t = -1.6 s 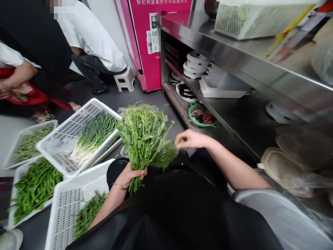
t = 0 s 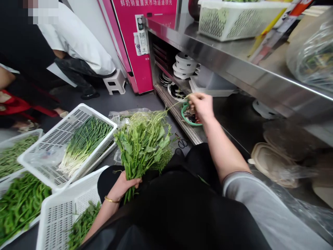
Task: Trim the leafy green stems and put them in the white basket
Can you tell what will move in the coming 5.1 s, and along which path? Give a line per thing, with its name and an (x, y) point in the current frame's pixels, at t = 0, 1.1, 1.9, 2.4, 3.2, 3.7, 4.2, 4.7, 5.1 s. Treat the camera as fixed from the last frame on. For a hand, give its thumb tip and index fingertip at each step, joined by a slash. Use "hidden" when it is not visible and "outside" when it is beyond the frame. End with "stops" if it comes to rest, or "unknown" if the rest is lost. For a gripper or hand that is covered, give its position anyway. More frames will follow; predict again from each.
bunch of leafy green stems: (140, 147) (114, 150) (140, 121) (130, 138) (136, 135) (140, 138) (126, 133) (113, 116) (128, 126)
left hand: (142, 179)/(140, 180) (124, 182)/(127, 175) (148, 162)/(148, 150) (148, 166)/(148, 165) (150, 162)/(145, 166) (149, 162)/(144, 161) (138, 162)/(138, 158) (127, 171)/(134, 166) (138, 156)/(143, 150)
right hand: (187, 99)/(186, 100) (168, 152)/(172, 149) (135, 151)/(135, 147) (153, 158)/(157, 160) (151, 128)/(153, 133) (143, 138)/(145, 139) (160, 155)/(163, 154) unknown

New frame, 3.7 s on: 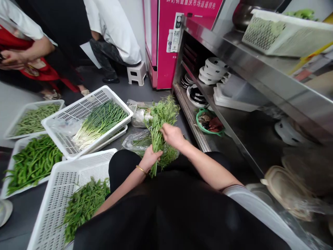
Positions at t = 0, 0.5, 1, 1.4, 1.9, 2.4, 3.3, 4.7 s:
bunch of leafy green stems: (159, 128) (152, 119) (150, 100) (154, 114) (141, 110) (139, 108) (125, 119) (141, 127)
single leafy green stem: hidden hidden hidden (183, 142) (178, 146) (174, 152) (170, 140) hidden
left hand: (164, 153)/(159, 150) (157, 149)/(156, 146) (151, 153)/(156, 151) (159, 144)/(162, 140) (158, 141)/(156, 135) (156, 142)/(154, 135) (149, 145)/(146, 140) (156, 145)/(156, 144)
right hand: (164, 128)/(165, 130) (175, 149)/(177, 149) unknown

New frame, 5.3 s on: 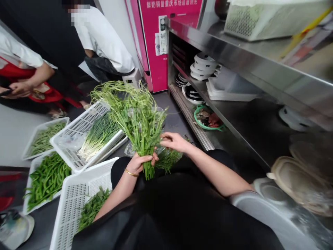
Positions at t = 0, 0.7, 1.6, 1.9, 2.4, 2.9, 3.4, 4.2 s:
bunch of leafy green stems: (138, 126) (133, 126) (144, 135) (145, 135) (149, 135) (150, 135) (143, 138) (145, 140)
left hand: (152, 157)/(155, 151) (153, 153)/(152, 149) (155, 163)/(156, 158) (155, 163)/(155, 159) (155, 166)/(153, 167) (153, 167)/(151, 168) (148, 169)/(148, 167) (147, 171)/(147, 170)
right hand: (162, 144)/(162, 142) (176, 147)/(175, 146) (165, 141)/(163, 139) (161, 149)/(164, 149) (178, 132)/(179, 131) (177, 138)/(175, 139) (209, 124)/(207, 125) (197, 127)/(195, 129)

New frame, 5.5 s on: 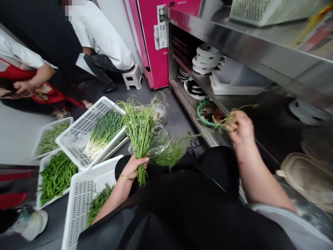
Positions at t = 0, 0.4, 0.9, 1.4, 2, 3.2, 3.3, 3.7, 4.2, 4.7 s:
bunch of leafy green stems: (139, 133) (139, 132) (139, 138) (142, 137) (149, 135) (137, 133) (133, 135) (137, 134) (137, 137) (140, 137)
left hand: (150, 159)/(149, 156) (151, 160)/(151, 156) (152, 158)/(151, 159) (153, 161)/(152, 163) (155, 163)/(156, 163) (152, 163)/(151, 162) (145, 165)/(146, 165) (144, 166)/(144, 168) (142, 165)/(143, 167) (146, 164)/(147, 166)
right hand: (230, 114)/(223, 117) (158, 137)/(161, 137) (163, 141)/(165, 142) (184, 139)/(184, 141) (161, 138)/(167, 141) (184, 125)/(182, 128) (183, 141)/(186, 144) (157, 140)/(159, 139) (165, 126)/(165, 125) (165, 131)/(168, 127)

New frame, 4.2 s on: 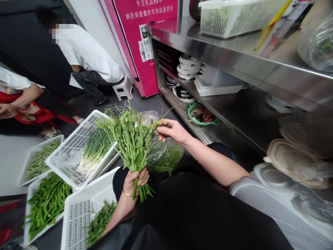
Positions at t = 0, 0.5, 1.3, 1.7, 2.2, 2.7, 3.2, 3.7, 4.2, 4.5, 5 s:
bunch of leafy green stems: (132, 144) (135, 144) (137, 143) (139, 139) (142, 138) (141, 140) (142, 145) (145, 143) (149, 144) (148, 142) (147, 139)
left hand: (140, 172)/(141, 173) (144, 170)/(144, 172) (150, 171)/(151, 172) (152, 161)/(151, 165) (154, 166)/(151, 172) (154, 163)/(153, 166) (155, 170)/(155, 159) (158, 167)/(155, 156) (153, 174)/(157, 166) (157, 169)/(155, 162) (157, 170)/(155, 164)
right hand: (157, 130)/(157, 129) (157, 134)/(160, 131) (159, 132)/(163, 134) (176, 113)/(177, 122) (164, 123)/(163, 119) (174, 144)/(179, 147) (160, 138)/(162, 139) (156, 139)/(160, 139) (165, 146)/(169, 148) (172, 130)/(172, 134) (165, 129)/(165, 132)

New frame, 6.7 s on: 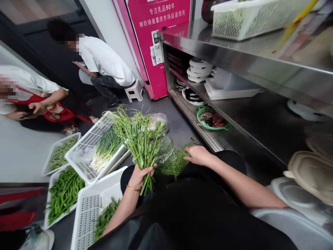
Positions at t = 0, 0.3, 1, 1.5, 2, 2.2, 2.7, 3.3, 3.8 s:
bunch of leafy green stems: (140, 144) (148, 145) (144, 146) (148, 146) (146, 148) (146, 147) (154, 145) (149, 146) (148, 146)
left hand: (154, 167)/(152, 162) (161, 172)/(161, 169) (160, 175)/(161, 163) (160, 174)/(162, 166) (160, 172)/(156, 156) (161, 173)/(158, 157) (164, 176)/(164, 161) (158, 173)/(159, 169) (160, 171)/(160, 167)
right hand: (182, 154)/(187, 153) (154, 152)/(157, 150) (157, 142)/(156, 143) (159, 135)/(164, 138) (161, 133)/(165, 136) (166, 131)/(164, 127) (174, 147)/(175, 147) (222, 101)/(219, 111) (177, 154)/(173, 153)

